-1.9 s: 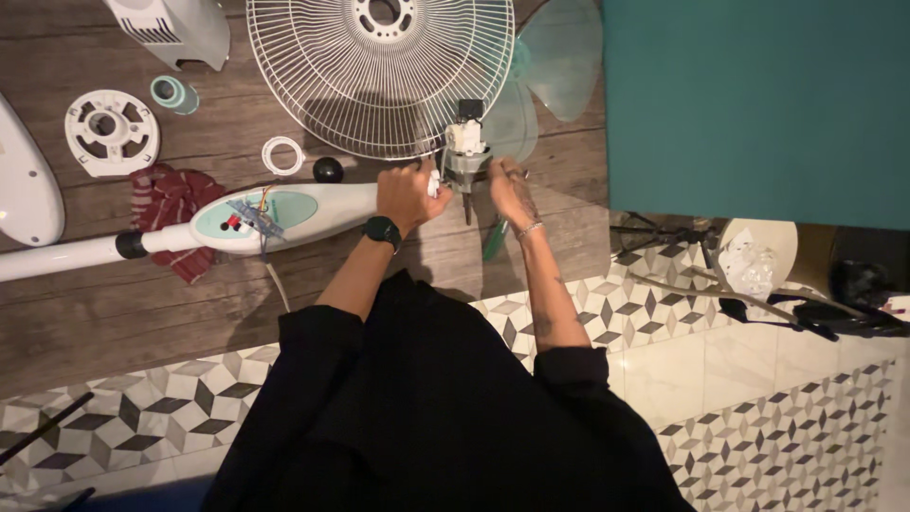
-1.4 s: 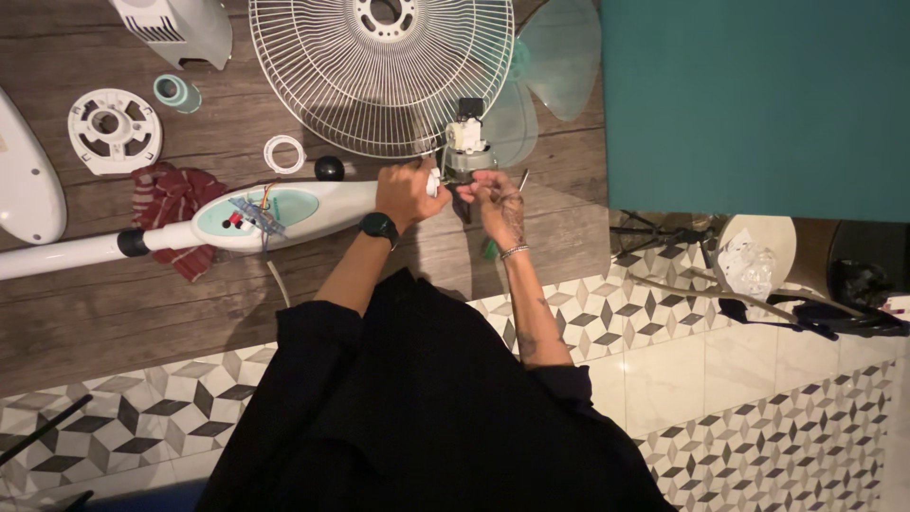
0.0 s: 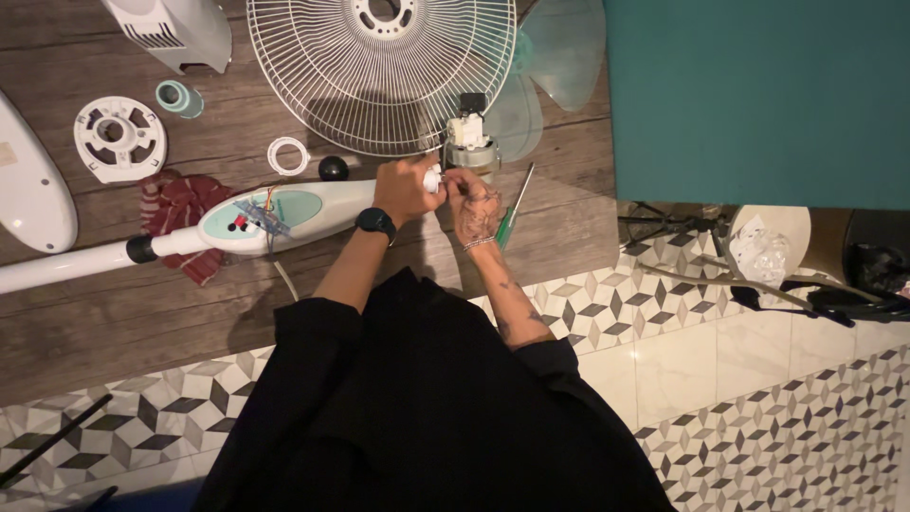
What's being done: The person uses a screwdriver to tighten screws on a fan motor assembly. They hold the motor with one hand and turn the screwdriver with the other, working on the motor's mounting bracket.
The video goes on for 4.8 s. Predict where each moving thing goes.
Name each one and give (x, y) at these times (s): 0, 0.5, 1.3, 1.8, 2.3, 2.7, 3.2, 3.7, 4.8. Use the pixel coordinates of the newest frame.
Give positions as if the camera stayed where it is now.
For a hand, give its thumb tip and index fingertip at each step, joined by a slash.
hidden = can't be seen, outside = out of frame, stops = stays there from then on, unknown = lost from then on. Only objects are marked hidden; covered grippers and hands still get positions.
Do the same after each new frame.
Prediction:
left hand: (441, 183)/(439, 159) (445, 190)/(441, 174) (449, 192)/(442, 175) (443, 205)/(439, 158) (444, 197)/(438, 160) stops
right hand: (449, 180)/(450, 172) (455, 184)/(459, 176) (447, 185)/(455, 174) (451, 185)/(459, 171) (452, 179)/(474, 175) (451, 176)/(477, 177) stops

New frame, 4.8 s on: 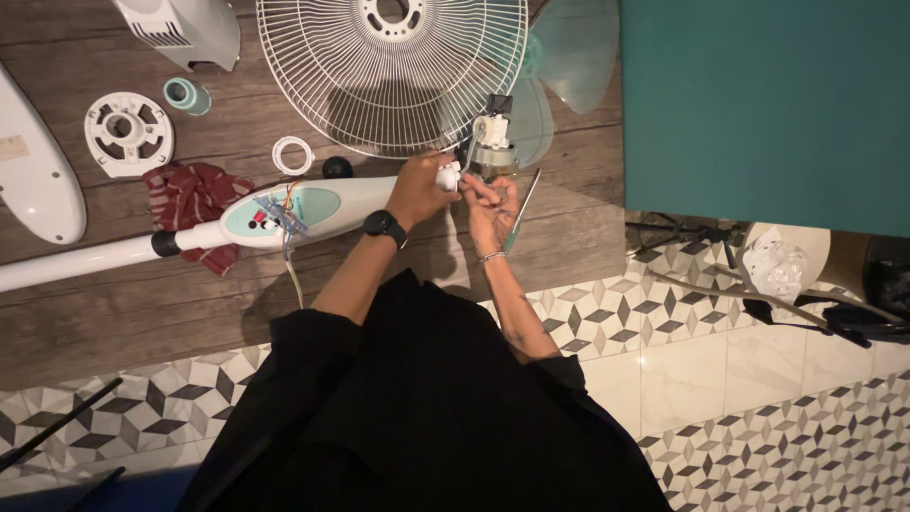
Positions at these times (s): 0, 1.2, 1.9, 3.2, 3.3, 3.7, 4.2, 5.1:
green-handled screwdriver: (519, 215) (519, 215) (508, 216) (513, 198) stops
right hand: (467, 184)/(490, 183) (480, 181)/(479, 171) (498, 247)/(515, 237) (538, 216)/(545, 203) (537, 215)/(543, 202) (537, 213)/(542, 199) stops

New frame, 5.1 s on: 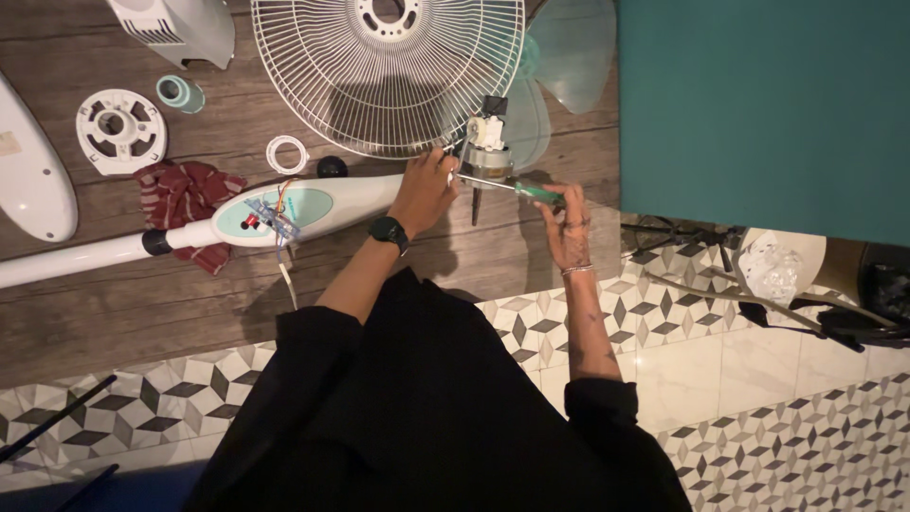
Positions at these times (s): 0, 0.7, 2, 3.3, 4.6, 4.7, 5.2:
green-handled screwdriver: (513, 188) (513, 190) (512, 191) (519, 148) (517, 196) (515, 197) (548, 195)
grey metal fan motor assembly: (488, 146) (488, 146) (488, 146) (484, 151) (476, 179) (477, 178) (496, 157)
white fan stand column with mint control panel: (282, 212) (284, 213) (285, 214) (282, 219) (287, 221) (287, 221) (269, 226)
left hand: (455, 182)/(455, 166) (455, 190)/(453, 168) (455, 181)/(454, 167) (454, 183)/(450, 169) (464, 196)/(460, 176) stops
right hand: (538, 204)/(546, 187) (538, 206)/(548, 189) (535, 205)/(538, 192) (529, 167)/(504, 175) (487, 179)/(476, 189) (488, 184)/(476, 188) (508, 176)/(524, 188)

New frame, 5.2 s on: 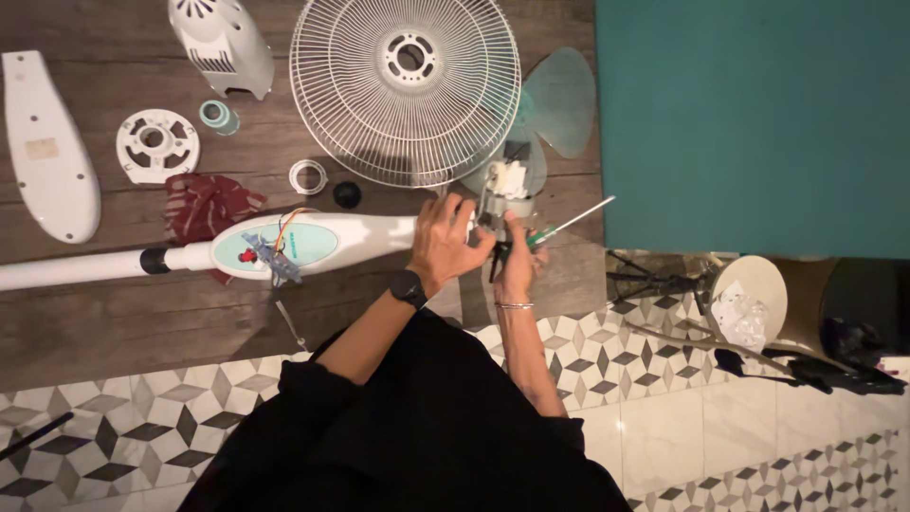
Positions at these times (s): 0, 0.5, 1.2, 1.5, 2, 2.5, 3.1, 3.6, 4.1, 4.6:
green-handled screwdriver: (549, 235) (691, 127) outside hidden hidden hidden hidden hidden hidden hidden
grey metal fan motor assembly: (506, 196) (558, 72) outside hidden hidden hidden hidden hidden hidden hidden
white fan stand column with mint control panel: (284, 245) (219, 246) (159, 308) (35, 321) outside outside hidden hidden hidden hidden
left hand: (478, 228)/(472, 208) (488, 162)/(470, 120) outside outside unknown
right hand: (512, 215)/(525, 227) (558, 128)/(600, 121) outside unknown

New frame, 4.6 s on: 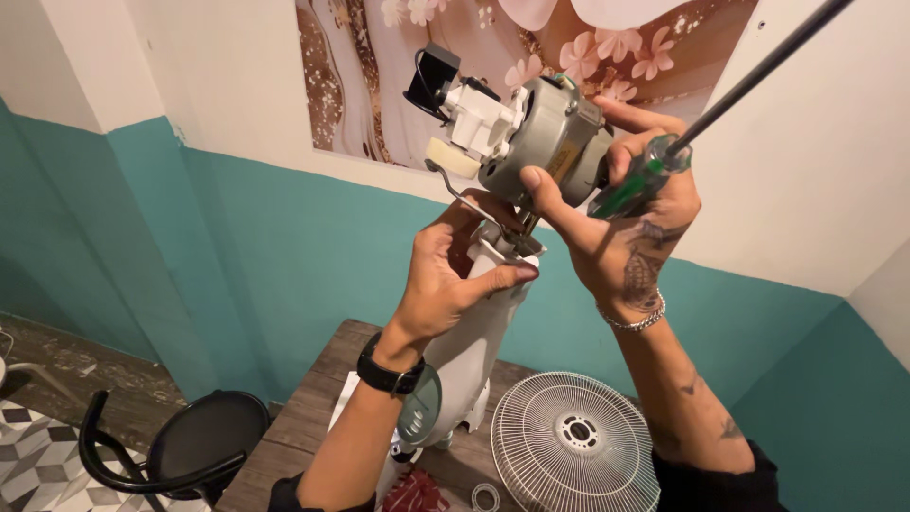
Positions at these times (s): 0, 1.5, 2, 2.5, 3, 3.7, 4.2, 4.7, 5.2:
green-handled screwdriver: (680, 144) (695, 146) (694, 167) (699, 189) (692, 97) (702, 87) (682, 81) (693, 87) (703, 90)
grey metal fan motor assembly: (532, 137) (543, 158) (545, 162) (545, 161) (556, 171) (559, 169) (556, 151) (560, 152) (565, 152)
white fan stand column with mint control panel: (445, 384) (454, 393) (452, 395) (454, 397) (452, 402) (448, 396) (450, 401) stops
left hand: (527, 275)/(518, 224) (545, 295)/(530, 252) (547, 300)/(542, 248) (544, 290)/(542, 234) (559, 304)/(549, 248) (548, 303)/(544, 243) (545, 299)/(534, 238) (522, 264)/(530, 247) (533, 301)/(533, 239)
right hand: (533, 170)/(608, 182) (554, 175)/(613, 135) (545, 224)/(624, 200) (543, 226)/(621, 217) (566, 236)/(616, 124) (564, 246)/(644, 147) (551, 227)/(624, 112) (548, 227)/(620, 93) (560, 220)/(640, 112)

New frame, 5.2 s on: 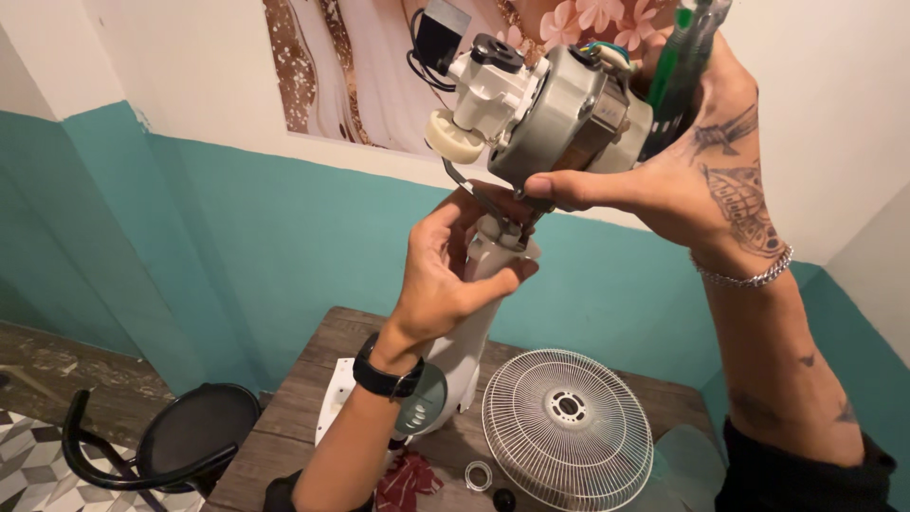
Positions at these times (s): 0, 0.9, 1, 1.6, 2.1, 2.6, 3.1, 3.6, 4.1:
green-handled screwdriver: (692, 36) (799, 70) (821, 75) outside outside outside (898, 135) (893, 117) (880, 111)
grey metal fan motor assembly: (549, 111) (633, 124) (648, 129) (716, 172) (779, 176) (744, 196) (701, 185) (691, 176) (689, 173)
white fan stand column with mint control panel: (442, 381) (455, 388) (458, 387) (454, 349) (453, 348) (450, 355) stops
left hand: (521, 272)/(518, 209) (572, 320)/(560, 226) (590, 325)/(572, 230) (580, 334)/(592, 264) (565, 340)/(598, 271) (577, 321)/(633, 281) (575, 312)/(631, 271) (575, 316)/(628, 277) (573, 318)/(621, 268)
right hand: (546, 184)/(626, 65) (617, 195)/(739, 114) (625, 203)/(758, 111) (695, 267)/(828, 131) (726, 288)/(816, 146) (716, 286)/(844, 155) (681, 268)/(816, 174) (675, 252)/(806, 169) (674, 244)/(805, 157)

